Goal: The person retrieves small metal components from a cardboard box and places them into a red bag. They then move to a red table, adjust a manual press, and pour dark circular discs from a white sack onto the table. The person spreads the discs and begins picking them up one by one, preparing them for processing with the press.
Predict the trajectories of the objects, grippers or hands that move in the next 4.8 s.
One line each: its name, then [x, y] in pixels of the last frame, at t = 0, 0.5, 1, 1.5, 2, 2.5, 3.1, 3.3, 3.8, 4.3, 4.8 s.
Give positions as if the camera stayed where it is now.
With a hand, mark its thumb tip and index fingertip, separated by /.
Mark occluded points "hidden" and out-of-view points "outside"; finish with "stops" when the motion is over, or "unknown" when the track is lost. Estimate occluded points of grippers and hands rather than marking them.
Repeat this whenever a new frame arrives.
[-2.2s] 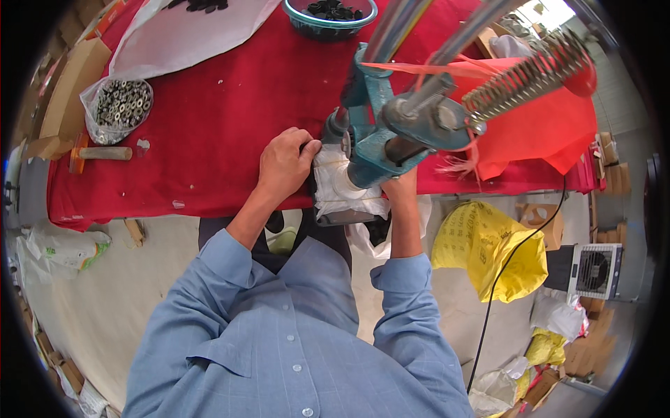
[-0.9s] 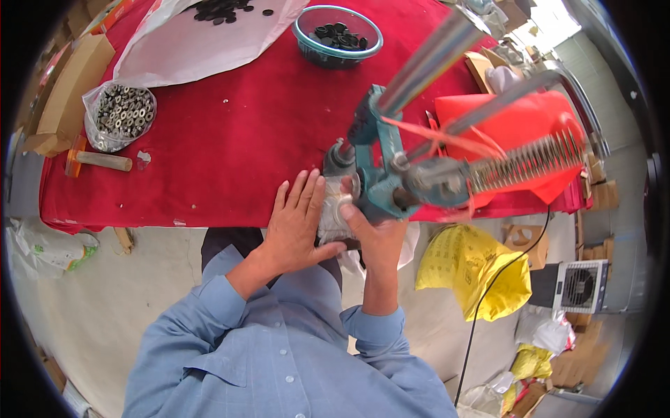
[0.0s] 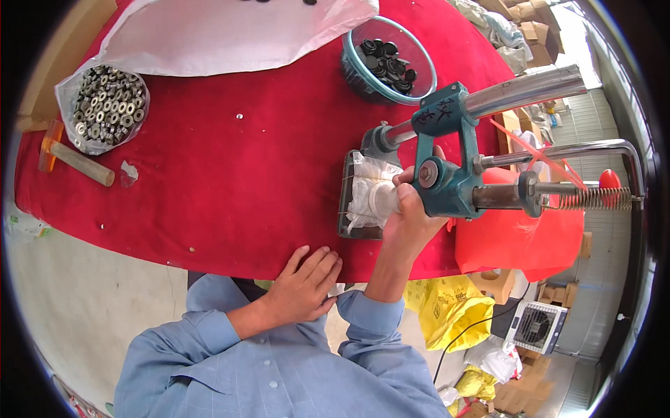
teal manual press: [434, 178] [430, 185] [426, 175] [423, 159] [412, 156] [449, 143] [447, 144] stops
left hand: [332, 299]/[337, 262] [328, 307]/[343, 287] [323, 303]/[343, 285] [325, 300]/[345, 278] [310, 220]/[313, 204] [344, 213]/[353, 215] [334, 197]/[354, 205] [337, 190]/[387, 206] [331, 166]/[383, 171] [323, 149]/[371, 165] [334, 141]/[391, 155]
right hand: [400, 188]/[437, 150] [391, 187]/[431, 162] [392, 183]/[428, 158] [414, 211]/[428, 188] [375, 172]/[388, 159] [427, 153]/[432, 148] [424, 157]/[430, 149] [425, 154]/[430, 148] [423, 155]/[430, 149] stops

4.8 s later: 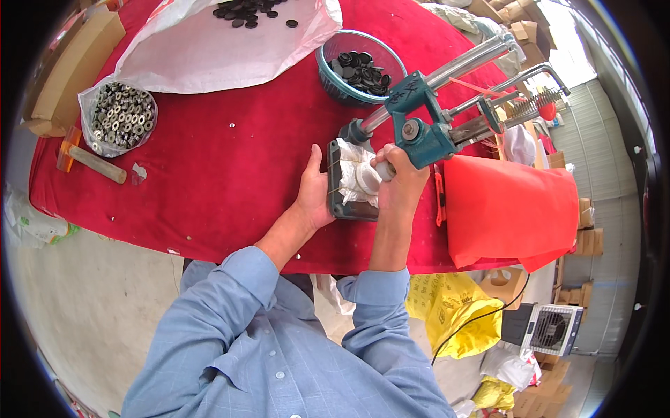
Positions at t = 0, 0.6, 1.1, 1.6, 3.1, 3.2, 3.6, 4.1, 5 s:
teal manual press: [410, 131] [410, 129] [384, 143] [350, 131] [389, 153] [389, 153] [389, 153] [389, 153] [396, 161]
left hand: [314, 142]/[369, 151] [279, 170]/[306, 181] [277, 205]/[284, 196] [268, 221]/[274, 207] [323, 239]/[341, 193] [324, 236]/[342, 190] [319, 235]/[337, 190] [314, 235]/[325, 190] [291, 240]/[292, 205]
right hand: [389, 145]/[396, 141] [389, 141]/[391, 140] [348, 157]/[361, 150] [336, 147]/[371, 134] [345, 218]/[370, 189] [343, 215]/[365, 186] [339, 216]/[356, 179] [368, 206]/[389, 185] [370, 182]/[388, 165]

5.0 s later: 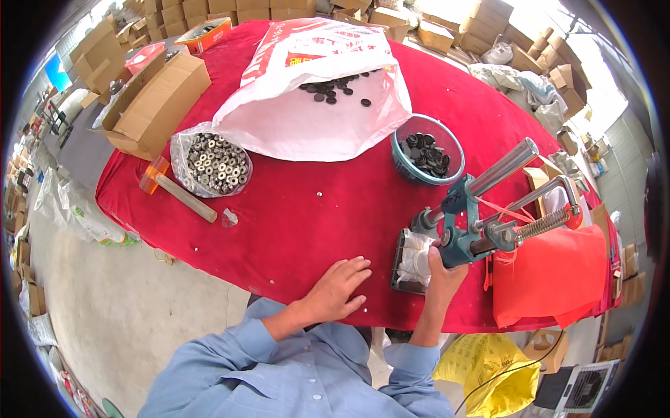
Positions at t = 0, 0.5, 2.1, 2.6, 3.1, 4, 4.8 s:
white woven sack: [314, 92] [321, 83] [303, 106] [294, 111] [283, 138] [290, 111] [290, 111]
pile of black discs: hidden hidden [318, 79] [318, 79] [320, 120] [322, 168] [316, 225]
left hand: [362, 296]/[367, 267] [310, 62]/[309, 47] [249, 17]/outside [292, 142]/[286, 106] [312, 100]/[300, 91] [320, 166]/[319, 154] [307, 212]/[304, 189]
right hand: [432, 252]/[447, 239] [310, 207]/[323, 177] [304, 168]/[318, 152] [325, 155]/[339, 138] [330, 107]/[342, 95] [328, 161]/[334, 151] [335, 202]/[343, 183]

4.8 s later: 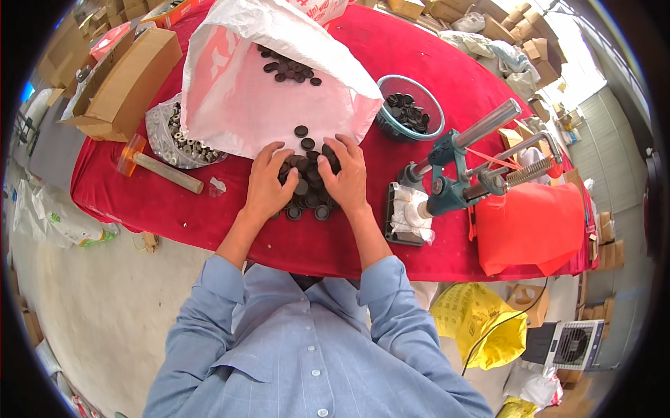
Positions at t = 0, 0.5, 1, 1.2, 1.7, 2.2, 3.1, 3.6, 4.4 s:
white woven sack: [274, 73] [274, 73] [274, 76] [272, 74] [289, 52] [265, 34] [288, 4] [306, 36] [306, 36]
pile of black discs: [308, 183] [307, 196] [310, 190] [310, 190] [310, 190] [310, 190] [310, 190] [310, 190] [298, 163]
left hand: [294, 172]/[290, 150] [310, 163]/[312, 150] [244, 158]/[237, 161] [251, 134]/[249, 138] [281, 72]/[281, 74] [286, 36]/[282, 41] [269, 34]/[269, 33] [270, 78]/[272, 78] [289, 170]/[288, 134]
right hand: [322, 160]/[329, 141] [314, 153]/[315, 145] [354, 139]/[371, 139] [342, 128]/[347, 133] [338, 88]/[340, 82] [332, 55]/[332, 49] [334, 66]/[335, 64] [364, 95]/[370, 87] [301, 155]/[309, 132]

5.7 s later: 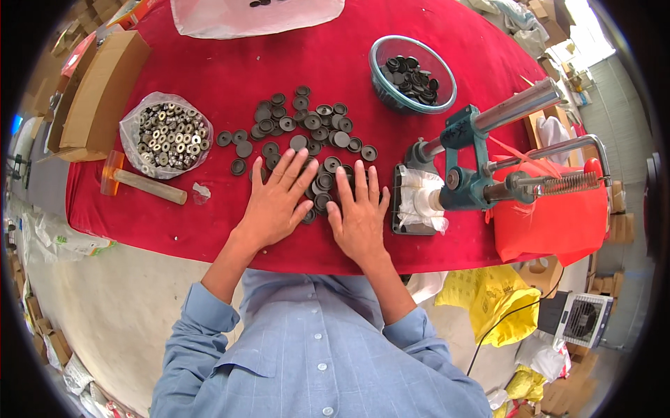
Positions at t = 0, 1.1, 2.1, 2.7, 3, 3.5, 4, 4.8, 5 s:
pile of black discs: [309, 152] [303, 157] [294, 145] stops
black disc: hidden [219, 234] [236, 224] hidden hidden hidden hidden hidden hidden
black disc: hidden hidden hidden [275, 179] [271, 185] [216, 182] stops
black disc: hidden hidden hidden hidden hidden [252, 182] [254, 181] [242, 193] hidden
black disc: hidden hidden [296, 166] [295, 166] [317, 163] [353, 159] stops
left hand: [306, 203]/[313, 164] [298, 195]/[296, 157] [241, 230]/[233, 212] [272, 191]/[274, 168] [277, 198]/[277, 173] [221, 182]/[215, 169] [260, 191]/[255, 169] [249, 191]/[248, 180] [273, 193]/[271, 176]
right hand: [330, 206]/[340, 171] [320, 205]/[321, 177] [309, 239]/[309, 222] [299, 180]/[297, 159] [292, 176]/[289, 164] [352, 159]/[356, 147] [344, 170]/[347, 161] [311, 189]/[313, 174] [324, 177]/[329, 174]

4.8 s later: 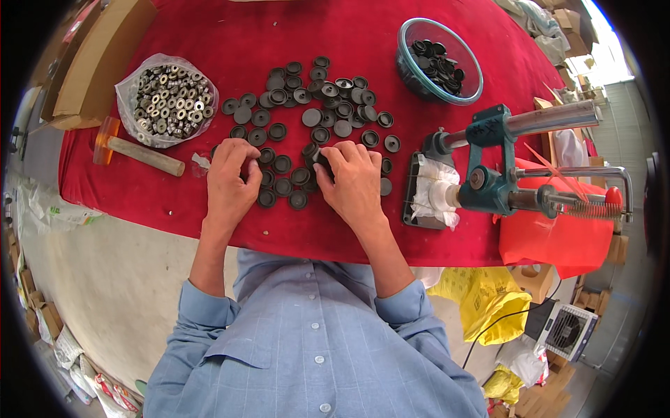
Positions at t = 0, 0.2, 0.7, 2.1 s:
black disc: [247, 167] hidden hidden [236, 180]
left hand: [255, 166]/[255, 153] [281, 170]/[281, 151] [281, 164]/[280, 151] [359, 189]/[365, 169]
right hand: [322, 168]/[327, 154] [338, 157]/[344, 154] [321, 167]/[317, 151] [379, 198]/[387, 185]

